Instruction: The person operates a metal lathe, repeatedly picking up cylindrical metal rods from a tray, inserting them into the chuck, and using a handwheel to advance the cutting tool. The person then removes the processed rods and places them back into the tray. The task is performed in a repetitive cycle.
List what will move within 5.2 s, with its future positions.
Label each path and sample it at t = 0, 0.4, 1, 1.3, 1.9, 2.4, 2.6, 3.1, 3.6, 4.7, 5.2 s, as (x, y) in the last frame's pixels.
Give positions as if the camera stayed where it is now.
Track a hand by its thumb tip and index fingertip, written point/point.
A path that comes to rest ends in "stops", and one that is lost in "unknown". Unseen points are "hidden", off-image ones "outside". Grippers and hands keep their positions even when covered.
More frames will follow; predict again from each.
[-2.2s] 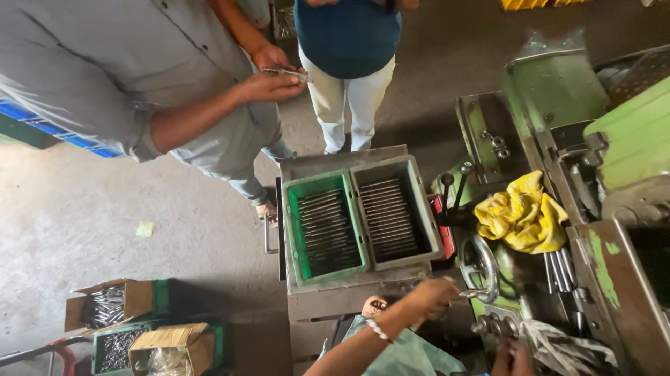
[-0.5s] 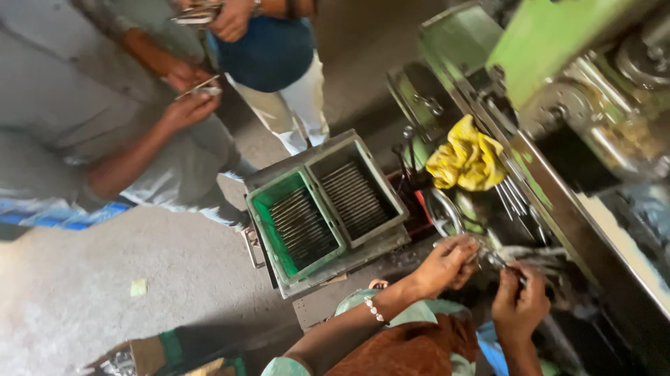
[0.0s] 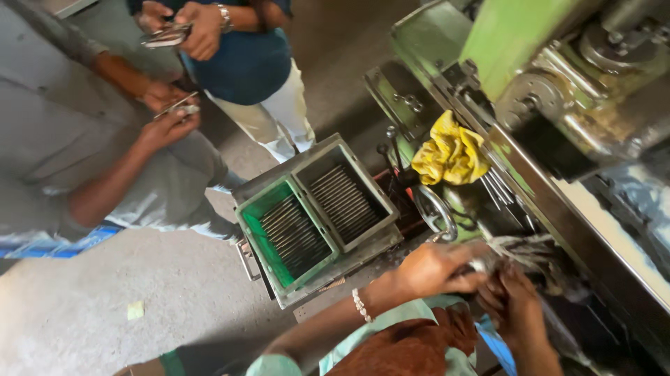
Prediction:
slender steel rod: (450, 274) (464, 290) (517, 278) (535, 284) (609, 277) outside outside (652, 281) outside (667, 187) (669, 186)
small metal driving dog clamp: (482, 265) (495, 293) (553, 249) (579, 270) outside outside outside outside hidden (644, 162) (641, 162)
left hand: (476, 281)/(481, 252) (483, 309)/(491, 282) (543, 236)/(523, 266) (576, 257)/(565, 271) outside/(661, 290) outside outside outside outside (658, 166)/(660, 164) (654, 166)/(661, 163)
right hand: (506, 268)/(500, 273) (501, 284)/(496, 300) (592, 282)/(598, 270) (596, 314)/(605, 306) outside outside outside outside outside outside outside

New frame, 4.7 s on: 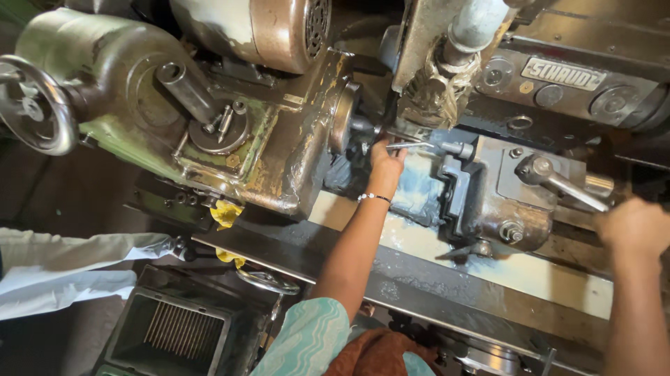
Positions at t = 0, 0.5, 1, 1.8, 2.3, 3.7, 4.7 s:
slender steel rod: (408, 145) (405, 144) (408, 143) (406, 144) (392, 162) outside outside
small metal driving dog clamp: hidden hidden hidden hidden (364, 146) outside outside
metal micrometer gauge: hidden hidden hidden hidden hidden (271, 353) outside
left hand: (385, 130)/(387, 126) (384, 130)/(387, 125) (383, 128)/(387, 124) (385, 128)/(388, 123) (377, 133)/(379, 131) (167, 317)/(229, 296) outside
right hand: (594, 219)/(624, 226) (589, 227)/(613, 234) (590, 224)/(609, 227) (601, 214)/(627, 213) (555, 349)/(573, 335) (267, 341)/(262, 337) outside

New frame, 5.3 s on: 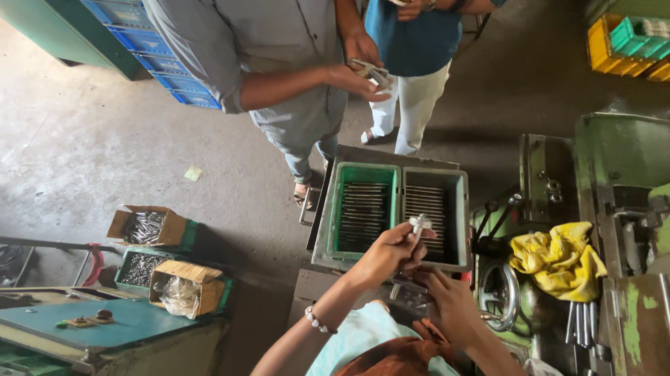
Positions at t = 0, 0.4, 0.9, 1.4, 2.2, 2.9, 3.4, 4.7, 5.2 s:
slender steel rod: (412, 247) (401, 254) (410, 258) (400, 274) (366, 278) (415, 261) (420, 269) (404, 246) (424, 250)
small metal driving dog clamp: (420, 222) (405, 229) (412, 234) (410, 253) (359, 239) (410, 221) (427, 228) (401, 204) (432, 210)
metal micrometer gauge: (412, 296) (407, 299) (417, 302) (419, 297) (423, 279) (438, 270) (432, 279) (445, 278) (429, 287)
left hand: (417, 238)/(433, 237) (404, 255)/(416, 246) (413, 258)/(424, 254) (404, 263)/(410, 266) (351, 244)/(369, 250) (405, 227)/(423, 228) (425, 236)/(440, 240) (391, 209)/(409, 213) (414, 209)/(447, 217)
right hand: (432, 298)/(416, 277) (427, 307)/(411, 284) (430, 307)/(420, 287) (437, 303)/(428, 294) (434, 262)/(428, 262) (449, 261)/(444, 253) (426, 268)/(431, 255) (452, 274)/(452, 264) (436, 276)/(437, 268)

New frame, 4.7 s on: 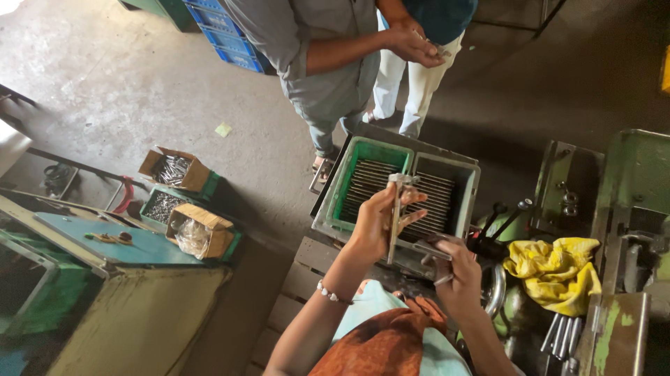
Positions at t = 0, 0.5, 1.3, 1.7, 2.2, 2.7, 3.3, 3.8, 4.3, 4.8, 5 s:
slender steel rod: (395, 220) (412, 227) (437, 232) (469, 334) (424, 247) (443, 265) (430, 278) (433, 281) (423, 265) (408, 262) (405, 264)
small metal driving dog clamp: (400, 180) (428, 191) (441, 206) (504, 340) (439, 260) (455, 291) (447, 293) (451, 300) (438, 296) (427, 289) (426, 287)
metal micrometer gauge: (427, 258) (410, 263) (433, 283) (447, 363) hidden hidden hidden hidden hidden hidden hidden
left hand: (389, 183)/(406, 190) (410, 185)/(441, 200) (429, 192)/(441, 227) (501, 326)/(501, 343) (449, 246)/(423, 257) (470, 305)/(455, 299) (461, 306)/(449, 304) (464, 310)/(453, 301) (448, 305)/(437, 294) (437, 298)/(420, 288) (436, 296)/(419, 287)
right hand: (436, 256)/(437, 246) (420, 255)/(422, 247) (443, 283)/(449, 270) outside/(455, 358) outside outside (457, 334)/(457, 324) (474, 329)/(464, 325) (460, 308)/(451, 310) (454, 301)/(449, 308) (451, 300)/(447, 306)

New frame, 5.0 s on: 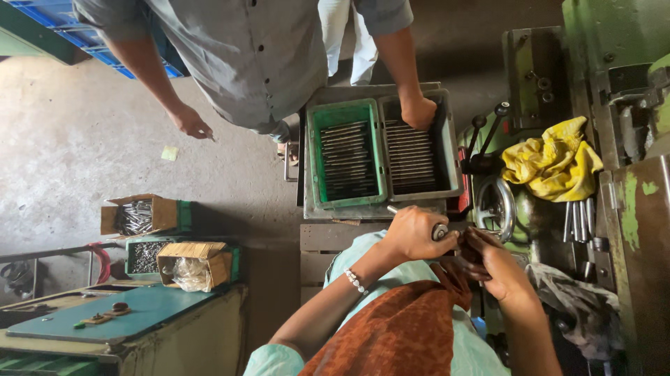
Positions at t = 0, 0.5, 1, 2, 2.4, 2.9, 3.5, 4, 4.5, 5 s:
slender steel rod: (414, 219) (413, 222) (428, 221) (428, 222) (433, 222) (529, 273) outside outside outside outside
small metal driving dog clamp: (441, 232) (438, 226) (454, 228) (454, 229) (458, 230) (536, 303) outside outside outside outside
left hand: (455, 238)/(435, 236) (454, 230)/(436, 232) (471, 233)/(453, 234) (471, 233)/(451, 236) (475, 233)/(458, 235) (561, 319)/(532, 302) outside outside outside outside
right hand: (469, 233)/(467, 240) (466, 230)/(463, 236) (482, 232)/(475, 239) (481, 235)/(473, 241) (486, 235)/(475, 240) (563, 331)/(546, 343) outside outside outside outside

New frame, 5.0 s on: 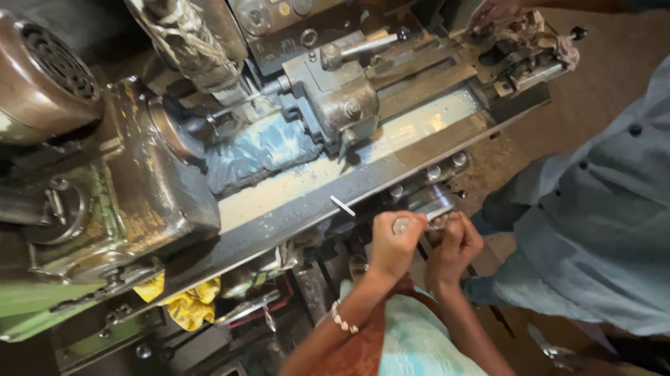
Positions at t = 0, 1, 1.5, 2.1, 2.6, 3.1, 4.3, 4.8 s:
slender steel rod: (396, 235) (387, 246) (380, 251) (378, 253) (377, 254) (375, 253) (375, 258) (373, 259)
small metal driving dog clamp: (404, 226) (393, 236) (387, 241) (384, 244) (383, 244) (381, 244) stops
left hand: (425, 217)/(426, 227) (407, 228)/(412, 237) (400, 230)/(403, 241) (400, 232)/(393, 256) (398, 232)/(395, 254) (397, 231)/(390, 255) (396, 236)/(394, 255) (394, 237)/(393, 259)
right hand: (458, 216)/(443, 234) (428, 239)/(430, 235) (421, 245)/(422, 240) (417, 247)/(419, 245) (416, 248)/(418, 244) (415, 247)/(416, 243) (414, 253)/(415, 247) (412, 253)/(413, 249)

